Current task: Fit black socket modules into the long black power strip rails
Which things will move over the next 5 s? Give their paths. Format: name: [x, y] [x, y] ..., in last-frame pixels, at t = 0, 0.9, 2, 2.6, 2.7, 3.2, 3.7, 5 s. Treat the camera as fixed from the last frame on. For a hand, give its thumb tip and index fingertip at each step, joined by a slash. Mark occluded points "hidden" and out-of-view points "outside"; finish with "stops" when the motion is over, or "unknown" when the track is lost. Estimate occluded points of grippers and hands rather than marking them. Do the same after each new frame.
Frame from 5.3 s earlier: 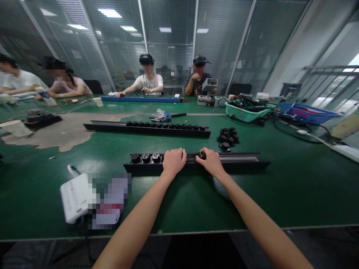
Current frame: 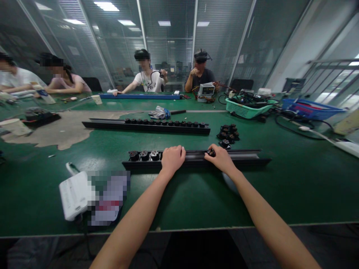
right hand: [206, 154]/[209, 153] [206, 154]/[210, 153] [209, 154]/[213, 153] [210, 154]/[214, 152] [210, 154]/[214, 153] [210, 154]/[214, 153] [210, 154]/[213, 152] [212, 153]/[216, 152]

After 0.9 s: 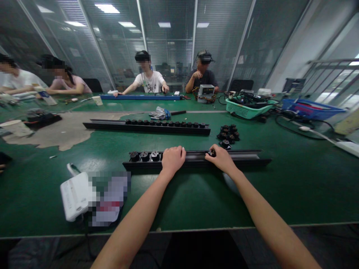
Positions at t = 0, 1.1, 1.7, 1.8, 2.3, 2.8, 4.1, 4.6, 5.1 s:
black round socket module: [212, 152] [215, 153] [216, 153] [216, 153] [216, 153] [216, 152] [219, 152] stops
right hand: [206, 155]/[210, 153] [209, 154]/[213, 153] [210, 154]/[214, 153] [210, 154]/[214, 153] [210, 154]/[215, 153] [210, 154]/[214, 152] [212, 153]/[217, 152] stops

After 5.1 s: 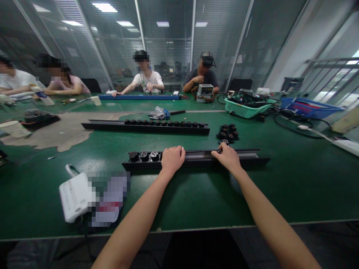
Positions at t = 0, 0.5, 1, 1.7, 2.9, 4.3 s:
right hand: [214, 152]/[219, 151] [216, 154]/[219, 152] [216, 153]/[218, 152] [217, 153]/[219, 152] [219, 153]/[220, 152] [221, 153]/[223, 152]

